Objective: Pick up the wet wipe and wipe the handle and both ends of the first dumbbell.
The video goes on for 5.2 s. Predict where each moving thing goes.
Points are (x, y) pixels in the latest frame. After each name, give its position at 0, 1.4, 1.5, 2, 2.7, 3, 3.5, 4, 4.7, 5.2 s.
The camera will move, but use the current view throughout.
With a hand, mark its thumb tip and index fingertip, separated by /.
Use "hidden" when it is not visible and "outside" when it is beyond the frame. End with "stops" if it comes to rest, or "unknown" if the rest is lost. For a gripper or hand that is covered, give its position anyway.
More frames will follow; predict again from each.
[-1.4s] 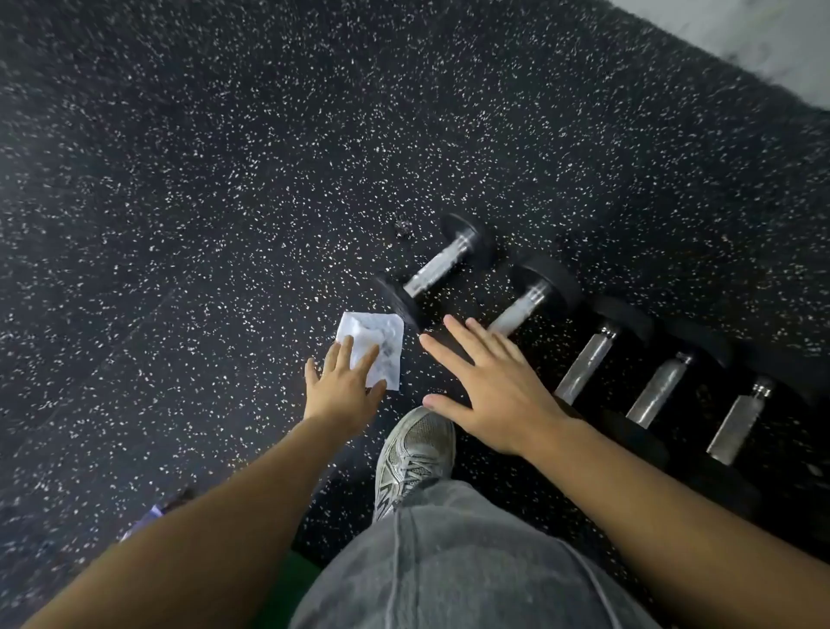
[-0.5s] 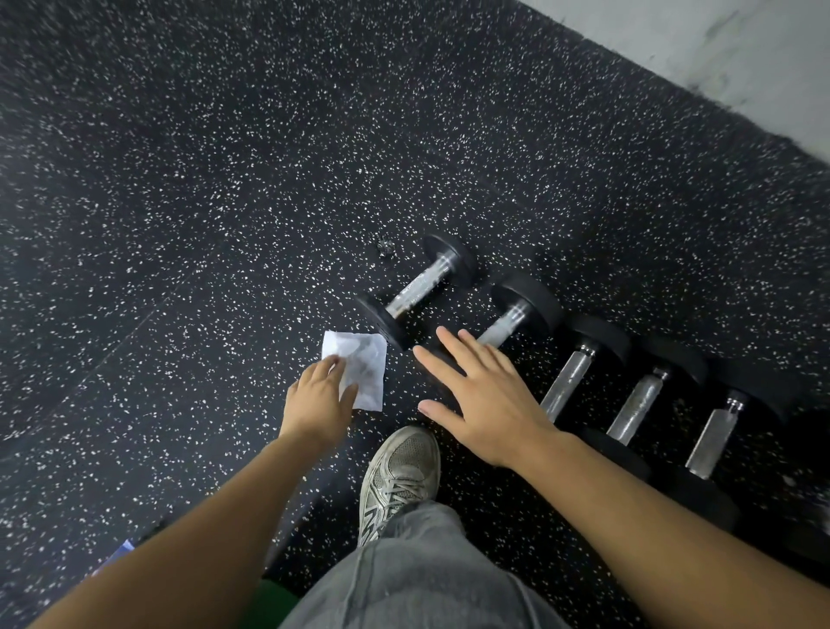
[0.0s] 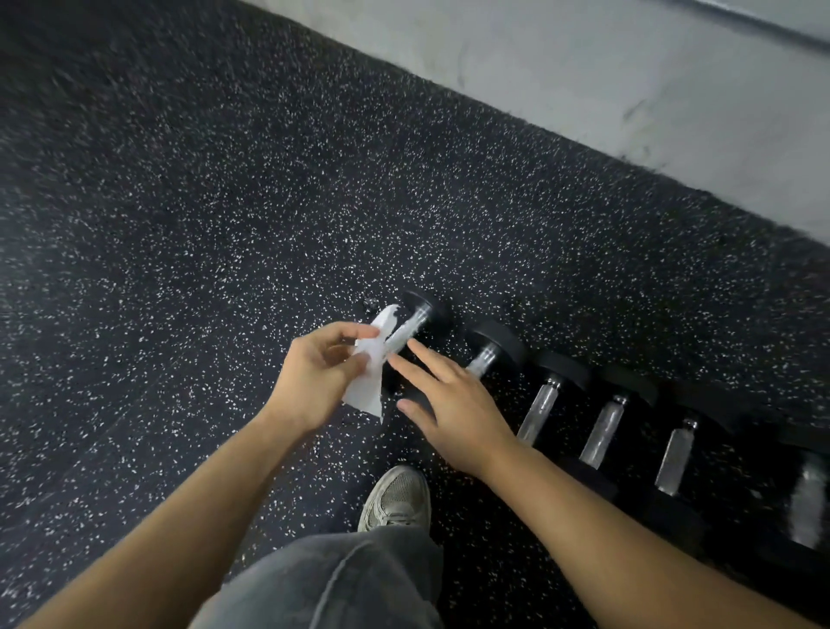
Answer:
white wet wipe: (372, 361) (402, 330) (398, 334) (403, 327) (388, 345) (403, 327) (384, 327) (353, 335) (372, 331) (377, 324)
small black dumbbell with chrome handle: (406, 331) (396, 337) (396, 337) (395, 337) (399, 335) (397, 336) (387, 326) (380, 315) stops
left hand: (365, 359)/(376, 337) (385, 361)/(359, 327) (385, 363)/(360, 328) (385, 361)/(359, 326) (387, 356)/(369, 327) (387, 354)/(364, 330) (369, 340)/(354, 322) (365, 342)/(341, 315) (365, 344)/(342, 318) (368, 352)/(342, 321)
right hand: (401, 395)/(391, 348) (411, 334)/(402, 311) (409, 337)/(399, 316) (413, 330)/(408, 312) (402, 345)/(384, 330) (414, 328)/(406, 311) (399, 329)/(390, 310) (378, 349)/(353, 321) (378, 327)/(372, 324) (371, 324)/(370, 314)

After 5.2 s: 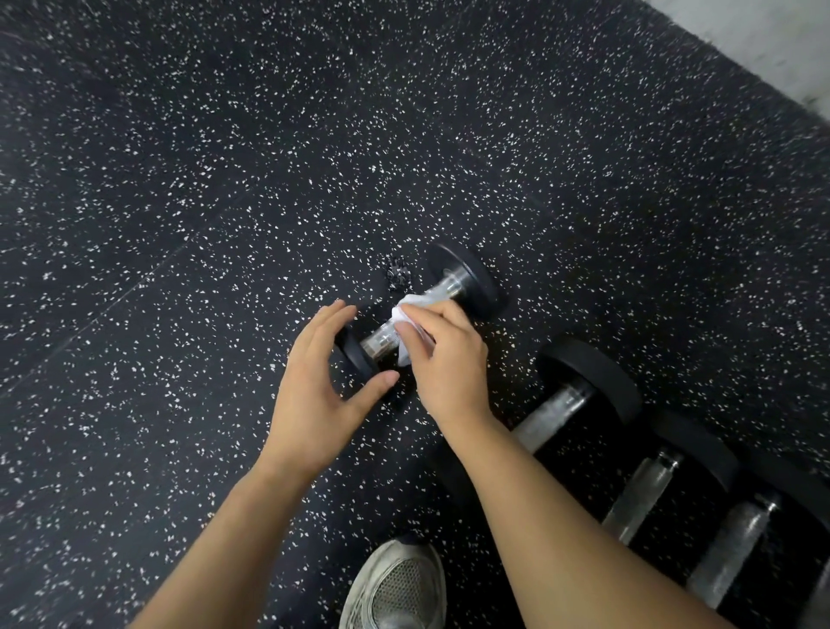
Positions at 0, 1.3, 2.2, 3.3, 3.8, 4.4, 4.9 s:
white wet wipe: (410, 322) (424, 346) (413, 368) (367, 310) (371, 288) (355, 299) (455, 306)
small black dumbbell with chrome handle: (414, 313) (429, 338) (443, 349) (400, 294) (386, 279) (388, 283) (395, 280)
left hand: (392, 374)/(355, 310) (388, 376)/(353, 323) (409, 404)/(373, 334) (362, 334)/(329, 287) (342, 308)/(314, 270) (347, 320)/(319, 278) (372, 293)/(346, 244)
right hand: (401, 322)/(401, 303) (424, 341)/(419, 317) (420, 380)/(401, 357) (381, 334)/(356, 298) (375, 304)/(356, 272) (372, 321)/(342, 287) (465, 286)/(447, 273)

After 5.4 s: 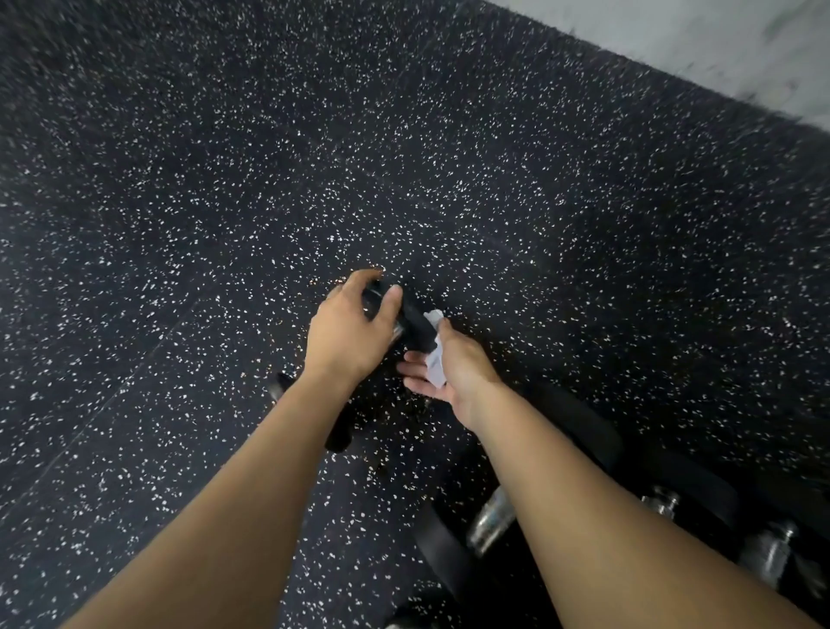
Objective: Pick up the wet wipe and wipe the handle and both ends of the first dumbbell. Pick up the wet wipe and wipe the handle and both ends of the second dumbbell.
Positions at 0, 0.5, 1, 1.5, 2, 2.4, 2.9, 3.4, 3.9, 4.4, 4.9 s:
white wet wipe: (434, 350) (428, 286) (574, 175) (585, 207) (600, 452) (560, 528) (503, 437) (453, 407) (479, 411) (477, 391) (485, 425)
small black dumbbell with chrome handle: (363, 357) (371, 311) (505, 222) (506, 219) (505, 210) stops
thick-ended black dumbbell with chrome handle: (511, 497) (511, 497) (511, 497) (511, 497) (511, 497) (517, 492) (462, 438) (445, 428) (447, 428) (433, 417) (434, 410)
left hand: (397, 286)/(382, 273) (361, 254)/(344, 227) (502, 193)/(486, 145) (499, 222)/(495, 161) (509, 512)/(505, 430) (501, 604)/(476, 504) (423, 516)/(402, 450) (409, 501)/(376, 435) (411, 503)/(379, 436) (403, 489)/(364, 430) (414, 508)/(360, 429)
right hand: (440, 318)/(414, 325) (420, 271)/(415, 259) (571, 173)/(563, 143) (582, 204)/(573, 184) (598, 450)/(577, 418) (564, 522)/(548, 496) (523, 446)/(513, 425) (456, 415)/(444, 390) (487, 422)/(481, 391) (483, 405)/(479, 373) (490, 431)/(484, 406)

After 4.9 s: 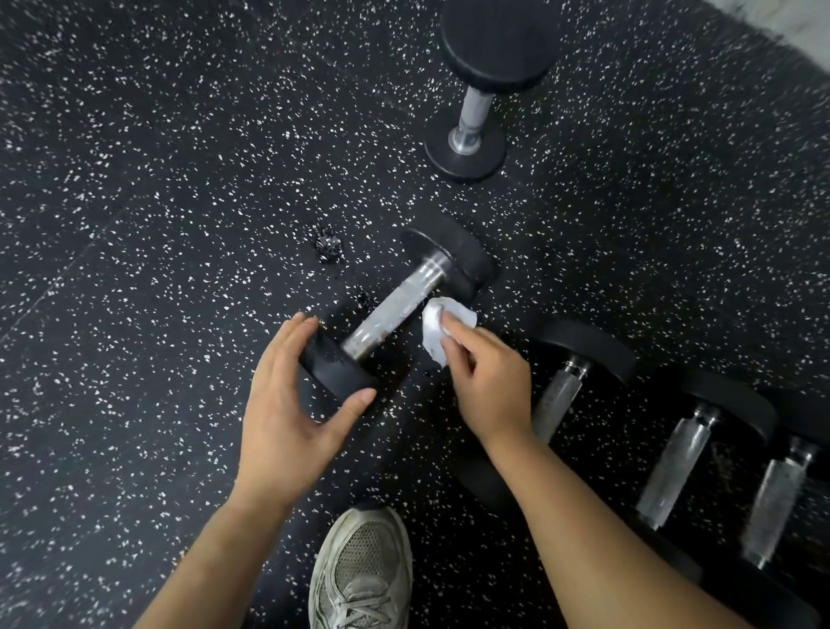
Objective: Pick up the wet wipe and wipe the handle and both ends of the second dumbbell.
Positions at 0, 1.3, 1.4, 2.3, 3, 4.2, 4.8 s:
white wet wipe: (445, 327) (389, 280) (403, 270) (412, 304) (336, 281) (403, 292) (428, 333)
thick-ended black dumbbell with chrome handle: (394, 309) (372, 296) (372, 294) (365, 280) (358, 269) (387, 310) (405, 321)
left hand: (370, 396)/(316, 322) (346, 377)/(289, 309) (343, 374)/(287, 308) (329, 360)/(270, 297) (304, 344)/(263, 288) (337, 379)/(292, 324) (341, 389)/(310, 345)
right hand: (450, 332)/(445, 309) (399, 288)/(397, 287) (410, 281)/(408, 278) (427, 311)/(419, 293) (345, 291)/(339, 279) (409, 300)/(404, 293) (440, 336)/(433, 312)

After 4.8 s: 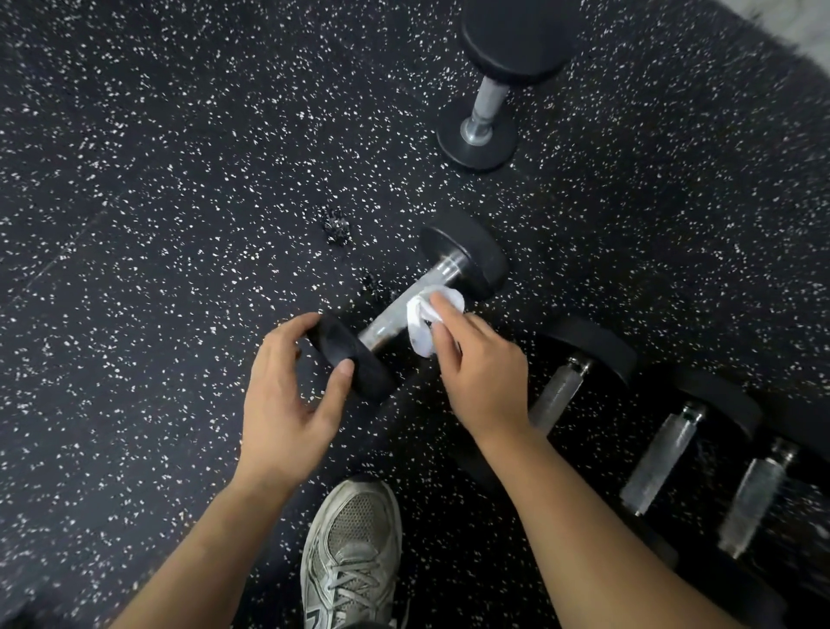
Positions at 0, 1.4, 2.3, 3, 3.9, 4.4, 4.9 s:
white wet wipe: (431, 316) (482, 348) (442, 349) (451, 306) (427, 296) (368, 294) (339, 264)
thick-ended black dumbbell with chrome handle: (409, 305) (455, 356) (456, 350) (439, 341) (412, 315) (389, 280) (361, 249)
left hand: (344, 364)/(316, 320) (410, 427)/(373, 357) (415, 427)/(377, 354) (394, 405)/(358, 342) (372, 377)/(335, 319) (337, 338)/(302, 292) (308, 311)/(268, 266)
right hand: (442, 320)/(437, 296) (496, 347)/(491, 329) (449, 367)/(444, 335) (463, 313)/(457, 292) (431, 306)/(422, 281) (373, 310)/(352, 284) (346, 282)/(328, 254)

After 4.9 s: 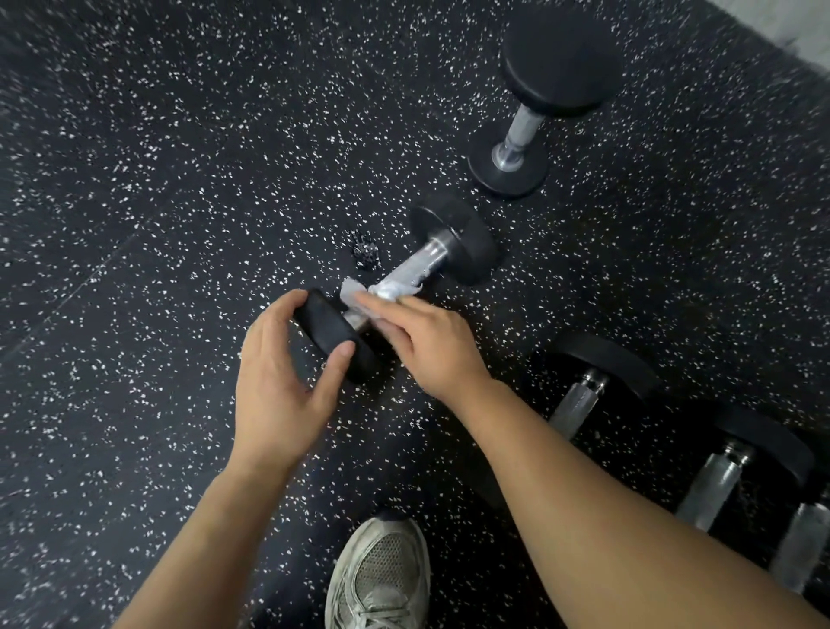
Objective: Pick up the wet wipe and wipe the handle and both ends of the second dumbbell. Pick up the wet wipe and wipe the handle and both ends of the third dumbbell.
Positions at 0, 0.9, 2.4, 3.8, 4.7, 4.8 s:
white wet wipe: (373, 294) (468, 292) (551, 263) (679, 356) (528, 348) (534, 356)
thick-ended black dumbbell with chrome handle: (399, 281) (398, 272) (445, 262) (663, 185) stops
black dumbbell with chrome handle: (569, 415) (569, 415) (569, 415) (569, 415) (471, 368) (472, 366)
left hand: (344, 344)/(303, 297) (387, 232)/(363, 189) (456, 224)/(425, 149) (519, 391)/(501, 313) (462, 431)/(426, 370) (463, 428)/(424, 370)
right hand: (380, 313)/(362, 284) (502, 237)/(473, 264) (504, 244)/(543, 209) (733, 331)/(670, 315) (515, 367)/(539, 330) (526, 375)/(537, 347)

